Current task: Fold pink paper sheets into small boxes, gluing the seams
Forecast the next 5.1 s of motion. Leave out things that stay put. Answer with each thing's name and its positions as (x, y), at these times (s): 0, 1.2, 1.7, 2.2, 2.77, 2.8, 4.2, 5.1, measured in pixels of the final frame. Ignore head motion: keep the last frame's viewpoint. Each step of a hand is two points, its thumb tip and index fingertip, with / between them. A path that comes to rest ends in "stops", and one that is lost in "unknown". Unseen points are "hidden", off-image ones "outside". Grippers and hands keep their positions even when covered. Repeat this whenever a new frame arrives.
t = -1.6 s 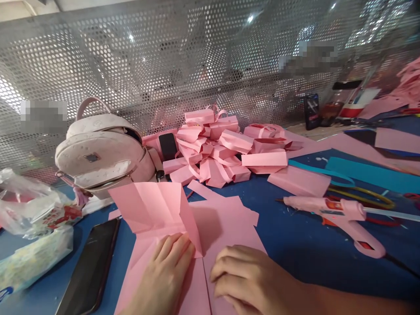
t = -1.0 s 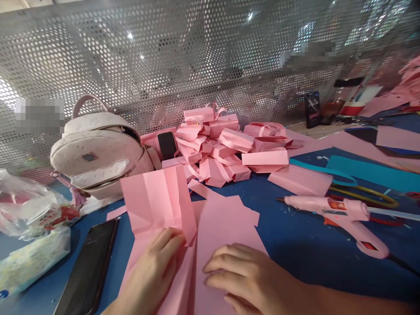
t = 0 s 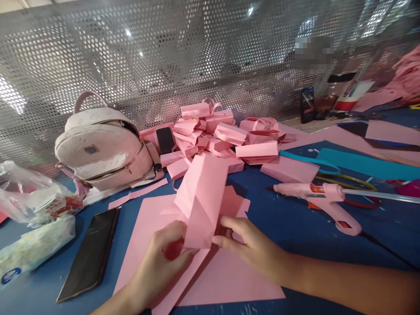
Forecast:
creased pink paper sheet: (197, 214) (191, 211) (191, 213) (188, 215) (180, 216) (180, 216) (176, 222) (176, 222)
left hand: (195, 242)/(197, 247) (192, 236)/(199, 243) (192, 233)/(195, 247) (184, 242)/(185, 257) (181, 245)/(185, 252) (180, 245)/(186, 252) (176, 244)/(182, 248) (181, 246)/(183, 250)
right hand: (209, 236)/(207, 237) (213, 241)/(214, 249) (215, 253)/(201, 245) (216, 250)/(205, 249) (216, 255)/(197, 247) (216, 256)/(196, 247) (212, 264)/(190, 251) (213, 261)/(194, 253)

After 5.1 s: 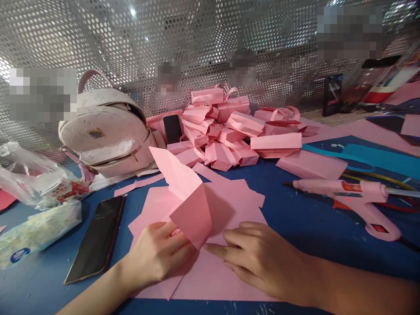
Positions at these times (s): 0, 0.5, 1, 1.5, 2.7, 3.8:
left hand: (192, 240)/(194, 244) (192, 240)/(190, 248) (187, 251)/(192, 257) (174, 268)/(192, 252) (191, 247)/(199, 247) (170, 255)/(181, 245)

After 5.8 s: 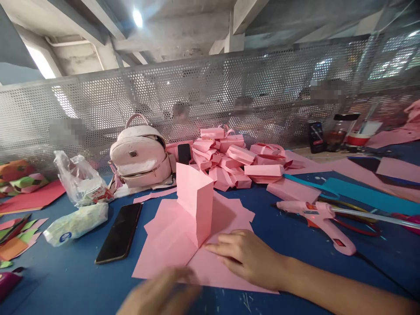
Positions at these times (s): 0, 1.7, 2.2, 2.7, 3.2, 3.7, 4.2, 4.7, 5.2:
right hand: (221, 256)/(203, 251) (221, 248)/(210, 249) (221, 249)/(211, 251) (225, 220)/(222, 213) (223, 241)/(208, 224) (223, 239)/(210, 231) (226, 218)/(226, 198) (229, 218)/(222, 203) (224, 222)/(221, 213)

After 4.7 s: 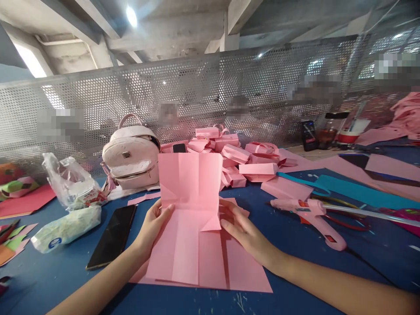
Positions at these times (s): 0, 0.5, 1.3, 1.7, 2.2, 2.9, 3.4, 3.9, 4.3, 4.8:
creased pink paper sheet: (189, 217) (187, 223) (187, 229) (193, 223) (193, 224) (196, 210) (192, 214) (188, 201) (189, 198) (187, 205)
left hand: (176, 204)/(177, 201) (177, 204)/(172, 209) (166, 205)/(156, 204) (176, 211)/(180, 212) (210, 263)/(217, 248) (198, 227)/(207, 237) (183, 217)/(181, 222) (182, 201)/(180, 209) (182, 192)/(180, 183) (185, 200)/(187, 199)
right hand: (222, 217)/(216, 202) (218, 222)/(215, 212) (218, 220)/(215, 212) (222, 219)/(218, 210) (219, 229)/(218, 221) (218, 225)/(215, 216) (202, 214)/(200, 213) (201, 193)/(203, 196) (201, 183)/(202, 185) (195, 197)/(196, 198)

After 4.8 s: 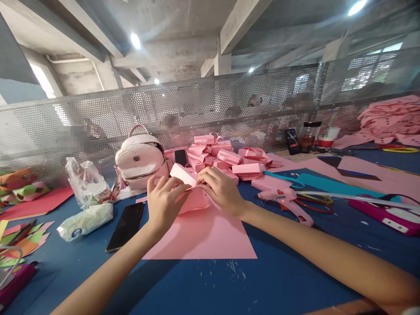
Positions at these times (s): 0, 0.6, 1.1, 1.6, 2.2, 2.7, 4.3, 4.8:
creased pink paper sheet: (190, 191) (189, 193) (189, 192) (191, 190) (193, 192) (188, 186) (186, 214) (188, 205)
left hand: (189, 187)/(190, 187) (189, 187)/(189, 191) (185, 187)/(186, 186) (184, 191)/(181, 186) (188, 202)/(195, 183) (186, 203)/(207, 198) (188, 245)/(194, 240) unknown
right hand: (196, 183)/(197, 185) (196, 184)/(197, 186) (200, 181)/(201, 183) (208, 174)/(206, 177) (206, 181)/(204, 182) (206, 185)/(205, 187) (221, 221)/(209, 224) (218, 216)/(205, 213)

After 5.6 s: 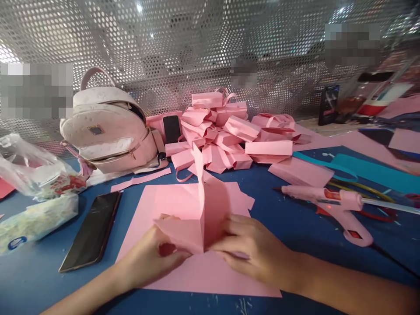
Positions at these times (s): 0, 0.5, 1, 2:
creased pink paper sheet: (192, 214) (190, 216) (188, 212) (173, 206)
left hand: (185, 246)/(194, 251) (190, 246)/(195, 242) (195, 247)/(195, 261) (181, 232)/(185, 240)
right hand: (219, 247)/(208, 253) (220, 248)/(206, 252) (221, 248)/(207, 251) (223, 243)/(207, 245)

